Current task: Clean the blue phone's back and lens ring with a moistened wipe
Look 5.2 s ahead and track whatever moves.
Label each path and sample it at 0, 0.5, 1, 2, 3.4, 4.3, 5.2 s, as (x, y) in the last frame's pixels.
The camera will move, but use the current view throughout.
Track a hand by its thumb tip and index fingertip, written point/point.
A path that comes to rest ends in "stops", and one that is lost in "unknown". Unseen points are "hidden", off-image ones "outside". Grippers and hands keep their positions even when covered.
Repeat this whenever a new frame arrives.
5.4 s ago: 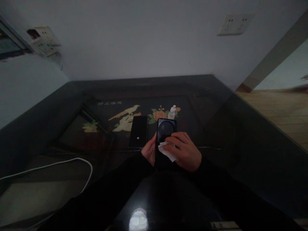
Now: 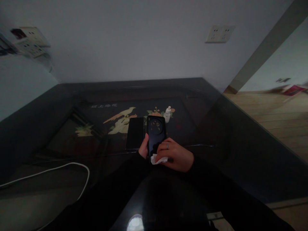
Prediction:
dark blue phone with round camera ring: (157, 138) (154, 139) (154, 140) (154, 142) (156, 141) (157, 142) (157, 144)
white wipe: (158, 159) (168, 137) (162, 137) (157, 128) (166, 122) (161, 121) (159, 123)
left hand: (147, 133)/(164, 135) (153, 138)/(155, 128) (156, 144)/(155, 128) (157, 148)/(156, 130) (147, 131)/(163, 135) (147, 133)/(166, 137) (149, 133)/(167, 137)
right hand: (160, 161)/(155, 162) (165, 139)/(163, 139) (164, 140)/(161, 140) (156, 132)/(155, 130) (165, 125)/(162, 124) (161, 123)/(157, 121) (158, 124)/(154, 122)

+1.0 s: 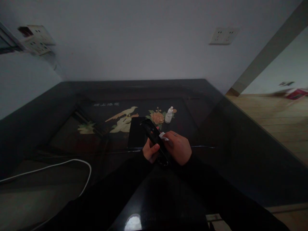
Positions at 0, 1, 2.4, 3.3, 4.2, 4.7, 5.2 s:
white wipe: (164, 137) (159, 129) (168, 123) (164, 122) (161, 123) (160, 126) (163, 122)
left hand: (158, 144)/(157, 128) (159, 147)/(158, 130) (149, 131)/(165, 135) (149, 132)/(168, 137) stops
right hand: (165, 140)/(163, 140) (158, 132)/(157, 130) (167, 125)/(164, 125) (163, 123)/(159, 121) (160, 124)/(157, 122) (159, 126)/(155, 124) (164, 123)/(160, 121)

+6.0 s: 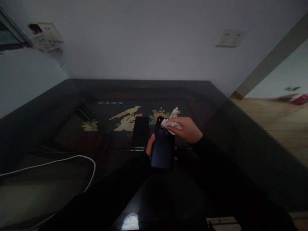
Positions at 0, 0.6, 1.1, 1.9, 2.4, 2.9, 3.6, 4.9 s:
white wipe: (170, 125) (164, 141) (162, 151) (165, 148) (164, 157) (169, 150) (164, 165) (192, 129)
left hand: (155, 132)/(172, 136) (156, 134)/(165, 132) (156, 132)/(170, 135) (157, 133)/(173, 135) (157, 132)/(173, 135) (159, 134)/(175, 140) (160, 137)/(172, 144) (158, 133)/(177, 139)
right hand: (167, 127)/(164, 125) (159, 141)/(158, 140) (158, 154)/(156, 154) (165, 152)/(159, 151) (164, 157)/(159, 157) (169, 152)/(163, 151) (164, 171)/(157, 169) (187, 128)/(187, 127)

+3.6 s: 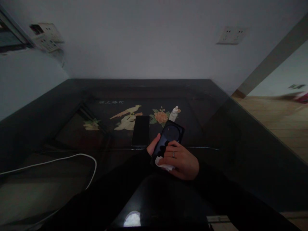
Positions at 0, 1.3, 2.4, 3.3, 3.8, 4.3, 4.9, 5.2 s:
white wipe: (164, 164) (192, 128) (167, 145) (167, 150) (169, 143) (169, 147) (163, 164) (168, 152)
left hand: (160, 136)/(172, 143) (158, 132)/(177, 138) (163, 135)/(173, 137) (167, 136)/(174, 138) (164, 136)/(174, 139) (165, 135)/(172, 136) (160, 133)/(174, 139) (160, 134)/(175, 139)
right hand: (164, 169)/(157, 167) (187, 127)/(186, 125) (167, 146)/(162, 145) (166, 151)/(163, 150) (167, 144)/(164, 143) (168, 148)/(164, 147) (163, 159)/(159, 160) (167, 151)/(163, 151)

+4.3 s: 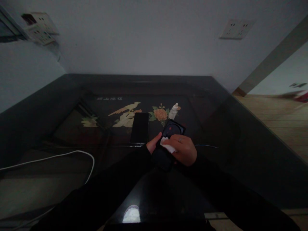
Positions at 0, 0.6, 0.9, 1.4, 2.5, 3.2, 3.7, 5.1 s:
dark blue phone with round camera ring: (168, 144) (167, 140) (166, 141) (166, 141) (163, 141) (163, 141) (164, 142) (162, 140)
white wipe: (167, 145) (161, 162) (166, 150) (166, 149) (171, 130) (170, 121) (164, 122) (161, 134)
left hand: (164, 133)/(172, 133) (159, 130)/(173, 136) (159, 131)/(174, 137) (159, 130)/(173, 136) (160, 134)/(161, 122) (160, 135)/(162, 124) (159, 131)/(165, 129) (154, 128)/(162, 127)
right hand: (167, 146)/(162, 145) (161, 157)/(158, 157) (166, 149)/(161, 149) (169, 145)/(163, 145) (168, 129)/(166, 129) (167, 121)/(164, 120) (161, 123)/(158, 120) (160, 136)/(157, 134)

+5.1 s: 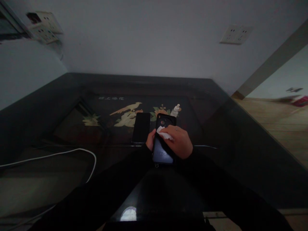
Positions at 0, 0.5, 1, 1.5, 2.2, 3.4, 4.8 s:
white wipe: (164, 133) (172, 136) (167, 119) (165, 126) (164, 124) (181, 122) (174, 131)
left hand: (156, 127)/(164, 127) (155, 128)/(167, 128) (157, 129)/(164, 127) (158, 127)/(165, 126) (161, 126)/(167, 125) (158, 128)/(172, 129) (163, 138)/(164, 124)
right hand: (163, 135)/(159, 134) (169, 137)/(165, 136) (163, 119)/(162, 118) (160, 126)/(158, 126) (164, 123)/(162, 122) (177, 121)/(175, 120) (175, 131)/(169, 133)

